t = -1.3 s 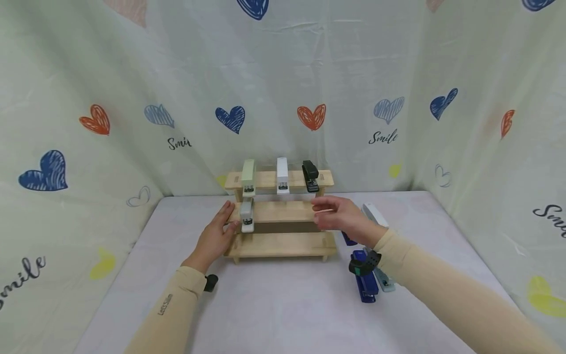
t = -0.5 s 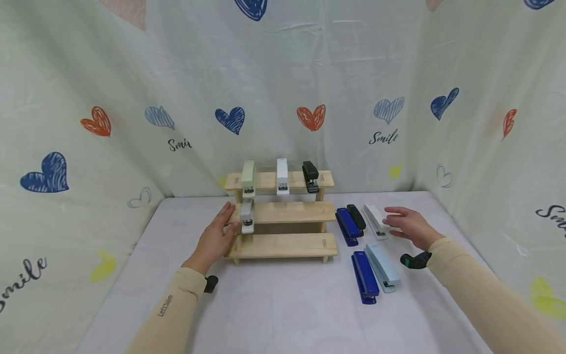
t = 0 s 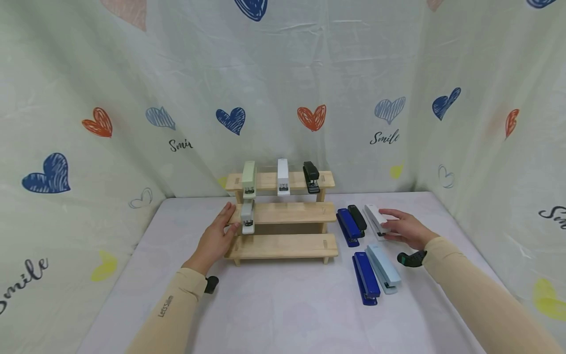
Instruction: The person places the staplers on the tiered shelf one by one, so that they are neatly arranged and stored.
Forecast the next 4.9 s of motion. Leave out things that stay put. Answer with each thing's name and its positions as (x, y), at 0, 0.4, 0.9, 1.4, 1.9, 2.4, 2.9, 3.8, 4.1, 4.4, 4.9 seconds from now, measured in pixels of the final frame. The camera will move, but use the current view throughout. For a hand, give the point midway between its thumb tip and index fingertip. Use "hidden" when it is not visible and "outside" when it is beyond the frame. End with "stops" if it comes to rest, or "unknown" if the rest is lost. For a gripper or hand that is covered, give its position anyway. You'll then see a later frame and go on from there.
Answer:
white stapler: (376, 222) (376, 223) (376, 222) (388, 219) (379, 217) (344, 225) (298, 224) (280, 215) stops
right hand: (381, 220) (379, 221) (380, 220) (392, 215) (384, 215) (347, 226) (298, 222) (274, 213) stops

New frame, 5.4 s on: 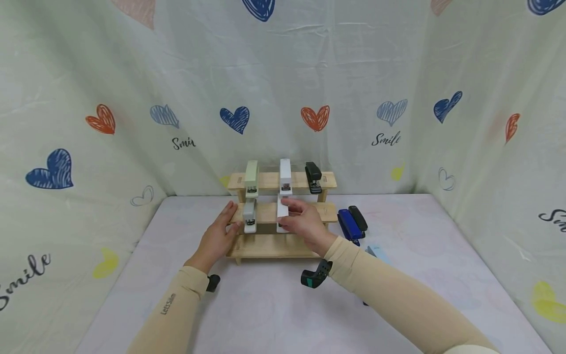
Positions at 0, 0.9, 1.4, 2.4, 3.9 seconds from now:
light blue stapler: (376, 253) (376, 253) (376, 253) (384, 269) (384, 269)
right hand: (276, 212) (325, 210) (377, 229) (383, 260) (381, 265)

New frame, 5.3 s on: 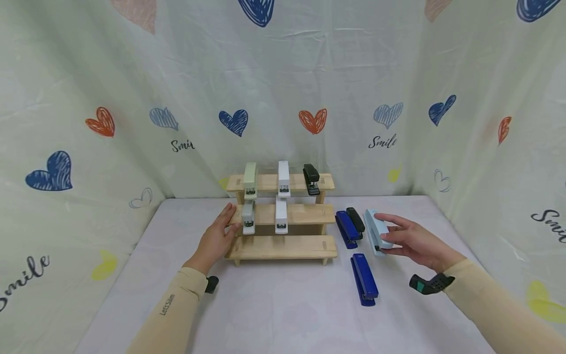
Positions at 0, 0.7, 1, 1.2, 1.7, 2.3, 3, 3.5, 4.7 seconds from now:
light blue stapler: (378, 232) (334, 222) (324, 222) (320, 221) (315, 217) stops
right hand: (377, 226) (333, 216) (321, 216) (316, 214) (311, 209) (312, 209) (312, 208) (312, 208) (361, 235)

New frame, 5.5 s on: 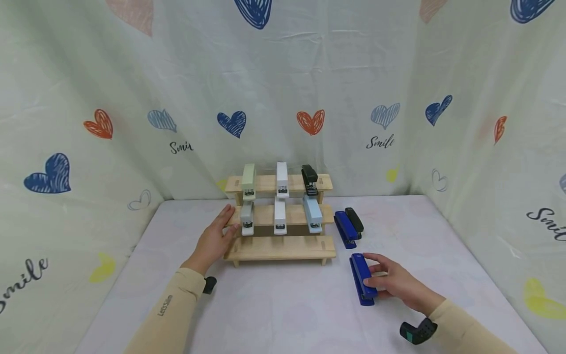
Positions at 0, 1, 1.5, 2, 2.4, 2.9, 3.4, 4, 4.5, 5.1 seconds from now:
dark blue stapler: (363, 278) (364, 278) (362, 273) (320, 275) (283, 270) (260, 261) (252, 257) (246, 254) stops
right hand: (362, 271) (363, 270) (361, 265) (316, 265) (277, 260) (255, 252) (248, 247) (242, 247) (244, 245) (250, 249)

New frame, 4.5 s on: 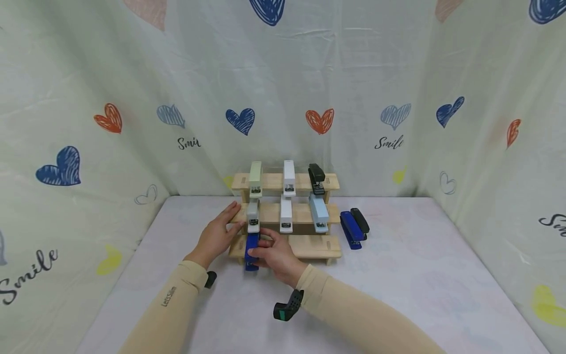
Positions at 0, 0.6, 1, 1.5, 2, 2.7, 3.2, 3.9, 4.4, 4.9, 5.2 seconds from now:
black stapler: (360, 221) (360, 221) (360, 221) (360, 221) (360, 221) (360, 221) (360, 221) (360, 221) (371, 223) (385, 231) (382, 243)
right hand: (250, 242) (256, 247) (272, 259) (327, 247) (372, 231) (363, 218) (361, 219) (359, 222) (372, 221) (388, 229) (385, 241)

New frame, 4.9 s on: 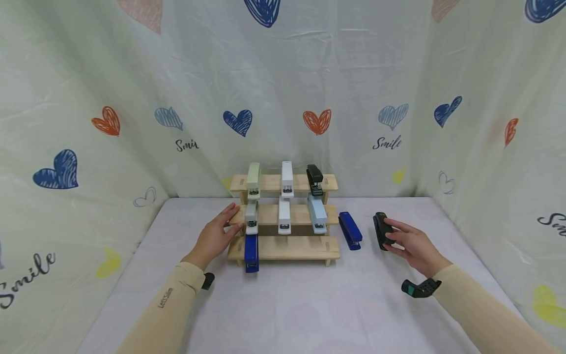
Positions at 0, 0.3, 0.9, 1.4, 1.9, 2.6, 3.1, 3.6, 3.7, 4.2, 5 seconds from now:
black stapler: (383, 231) (381, 243) (345, 260) (308, 261) (291, 255) (286, 252) stops
right hand: (386, 230) (384, 242) (347, 258) (307, 259) (287, 252) (280, 250) (279, 250) (279, 250) (279, 250) (286, 251) (364, 222)

